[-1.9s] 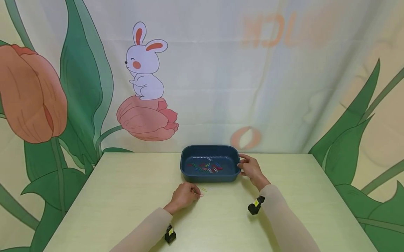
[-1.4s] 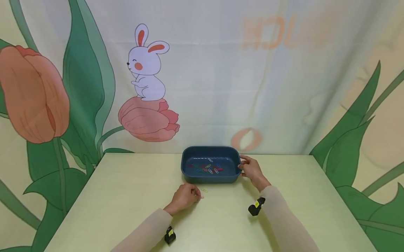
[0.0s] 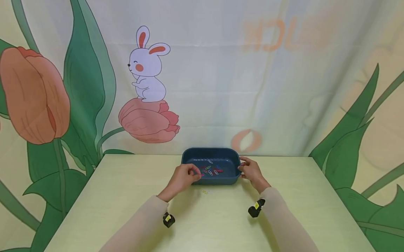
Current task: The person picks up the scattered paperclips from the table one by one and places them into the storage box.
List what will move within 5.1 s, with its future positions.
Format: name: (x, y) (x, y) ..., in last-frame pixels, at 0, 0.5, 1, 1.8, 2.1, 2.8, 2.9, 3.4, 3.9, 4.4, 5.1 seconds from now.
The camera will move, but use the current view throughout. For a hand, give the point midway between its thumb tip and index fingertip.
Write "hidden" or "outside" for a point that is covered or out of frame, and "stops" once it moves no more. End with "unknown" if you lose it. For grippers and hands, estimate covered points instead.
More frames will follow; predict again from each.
pink paperclip: (202, 175) (203, 164) (200, 157) (201, 154) (201, 154) (204, 169) stops
left hand: (196, 170) (197, 161) (196, 154) (196, 152) (196, 152) (199, 150) (199, 150) (200, 154) (200, 162) (200, 173) (201, 186)

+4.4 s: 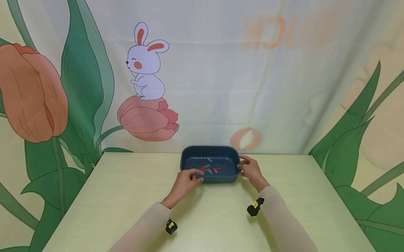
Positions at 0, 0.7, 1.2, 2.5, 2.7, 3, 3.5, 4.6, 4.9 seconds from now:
yellow paperclip: (204, 190) (204, 190) (204, 190) (205, 192) (206, 190) (207, 182) (206, 165) stops
left hand: (200, 171) (200, 184) (200, 185) (200, 184) (201, 182) (202, 176) (200, 160) (198, 149) (198, 149)

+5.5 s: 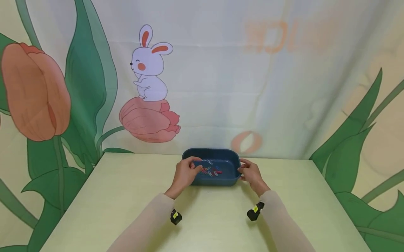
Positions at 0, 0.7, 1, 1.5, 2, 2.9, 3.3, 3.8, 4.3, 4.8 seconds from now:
white paperclip: (208, 193) (208, 193) (208, 193) (208, 193) (208, 193) (211, 196) (212, 201) (210, 193) (208, 173) (206, 158)
left hand: (198, 159) (201, 174) (202, 180) (203, 184) (204, 185) (204, 189) (204, 191) (205, 185) (202, 167) (199, 155)

